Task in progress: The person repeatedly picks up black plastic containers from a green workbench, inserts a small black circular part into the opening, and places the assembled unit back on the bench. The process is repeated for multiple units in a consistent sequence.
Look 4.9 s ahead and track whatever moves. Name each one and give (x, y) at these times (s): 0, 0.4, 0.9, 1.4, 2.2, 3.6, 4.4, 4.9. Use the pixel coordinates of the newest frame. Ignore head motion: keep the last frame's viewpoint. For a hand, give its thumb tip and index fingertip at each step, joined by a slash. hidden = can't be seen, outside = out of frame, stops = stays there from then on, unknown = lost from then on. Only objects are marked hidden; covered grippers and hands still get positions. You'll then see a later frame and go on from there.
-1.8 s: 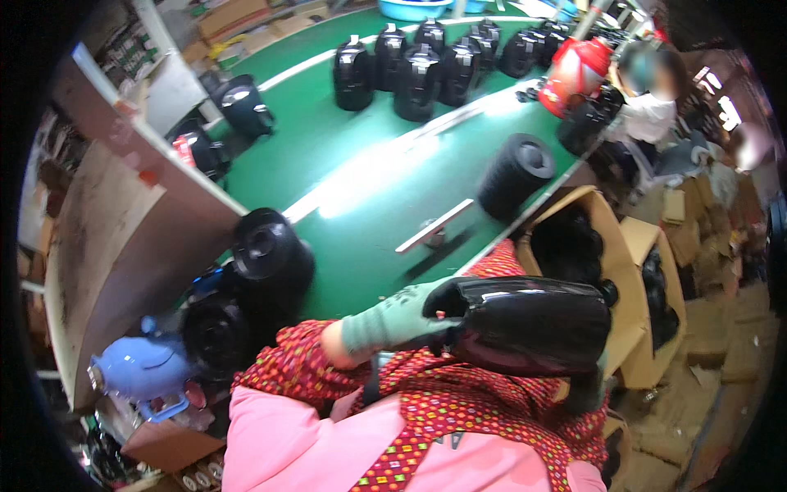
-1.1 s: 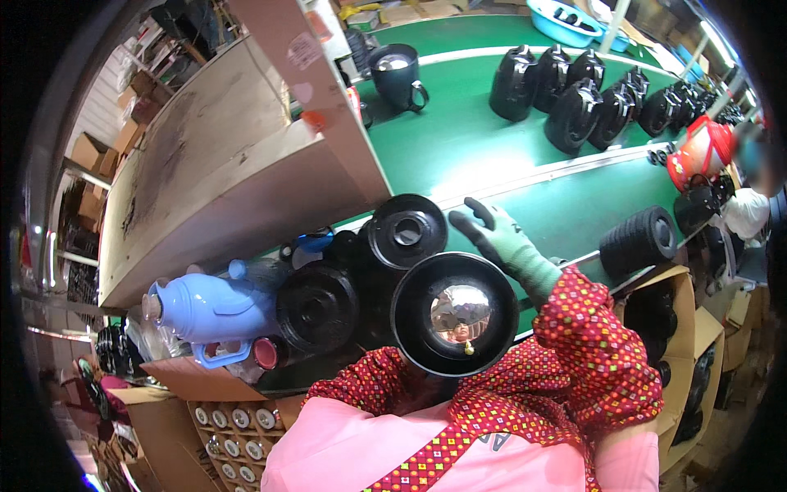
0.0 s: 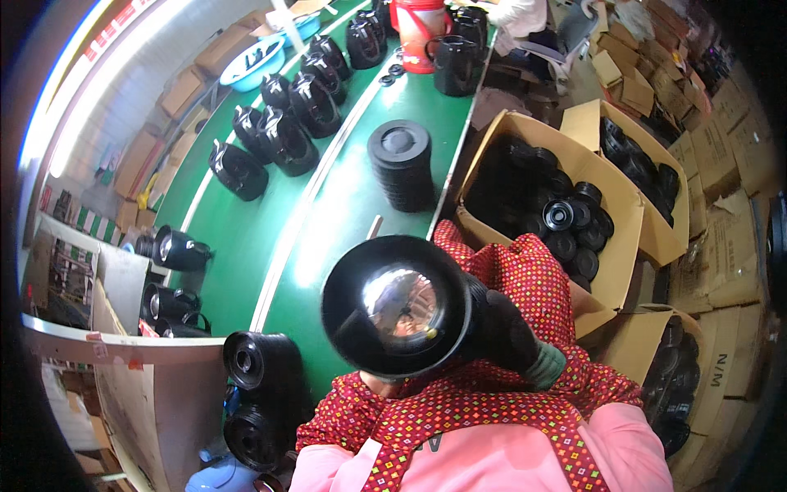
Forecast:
black plastic thermos jug: (396, 310) (460, 294) (472, 294) (491, 284) (503, 307) (504, 298) (497, 298) (523, 278)
round black base cap: (482, 317) (547, 256) (542, 275) (560, 271) (584, 299) (572, 291) (587, 295) hidden
left hand: (431, 326)/(441, 302) (452, 300)/(457, 279) (447, 298)/(450, 279) (440, 298)/(432, 264) (399, 288)/(413, 261) (446, 294)/(429, 251) (429, 293)/(446, 281) (510, 342)/(481, 258)
right hand: (478, 312)/(460, 289) (567, 256)/(541, 222) (536, 331)/(525, 241) (552, 247)/(519, 233) (577, 273)/(538, 232) (570, 262)/(535, 231) (564, 317)/(562, 249) (547, 256)/(521, 250)

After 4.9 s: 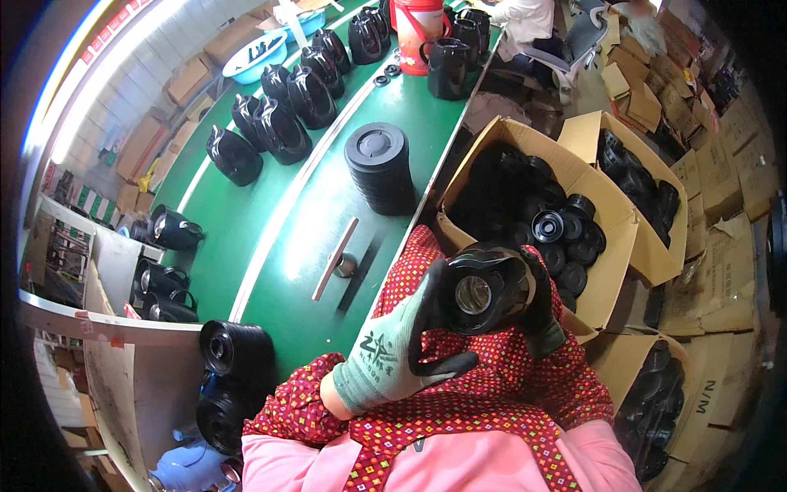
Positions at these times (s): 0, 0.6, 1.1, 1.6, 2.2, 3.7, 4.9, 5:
black plastic thermos jug: (488, 289) (477, 313) (473, 325) (500, 262) (479, 268) (503, 250) (485, 269) (480, 286)
round black base cap: hidden hidden (474, 287) (505, 246) (470, 259) (509, 244) (486, 254) (487, 268)
metal T-handle wrench: (338, 261) (338, 261) (349, 253) (499, 200) (501, 211) (508, 216) (389, 219) (353, 247)
left hand: (464, 353)/(439, 265) (399, 372)/(422, 358) (338, 280)/(330, 249) (471, 277)/(476, 216) (548, 304)/(556, 278) (481, 269)/(499, 246) (429, 275)/(436, 241) (394, 268)/(400, 231)
right hand: (523, 267)/(497, 259) (495, 264)/(487, 260) (488, 292)/(475, 278) (470, 238)/(461, 223) (467, 274)/(450, 254) (459, 229)/(439, 229) (500, 298)/(486, 243) (501, 332)/(484, 267)

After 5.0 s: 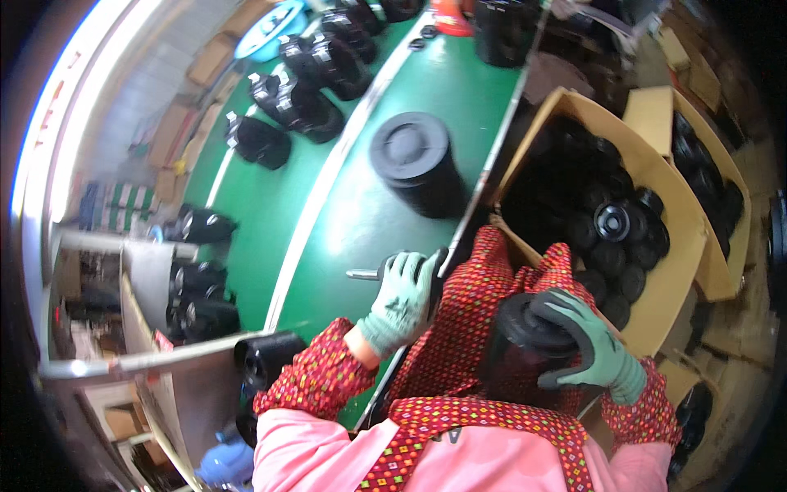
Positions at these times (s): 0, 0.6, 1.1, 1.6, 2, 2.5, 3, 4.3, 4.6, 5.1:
black plastic thermos jug: (526, 351) (499, 277) (294, 241) (280, 157) stops
metal T-handle wrench: (384, 274) (346, 279) stops
black plastic thermos jug: (205, 226) (205, 226) (205, 226) (205, 226) (204, 226) (227, 241) (375, 348) (390, 344) (423, 367) (440, 376)
round black base cap: (408, 145) (408, 145) (408, 145) (408, 145) (408, 145) (408, 145) (408, 145) (436, 327) (492, 392) (547, 336)
left hand: (433, 291)/(441, 251) (416, 322)/(403, 278) (292, 272)/(299, 262) (263, 170)/(243, 175) (213, 231)/(195, 227) (247, 263)/(233, 248) (311, 358)/(280, 324) (428, 342)/(452, 309) (455, 364)/(475, 326) (398, 352)/(352, 321)
right hand: (542, 387)/(537, 310) (556, 241)/(516, 237) (431, 277)/(428, 256) (426, 320)/(417, 294) (420, 327)/(409, 304) (341, 294)/(353, 236) (431, 339)/(416, 297) (430, 379)/(421, 275) (478, 436)/(489, 337) (559, 341)/(521, 282)

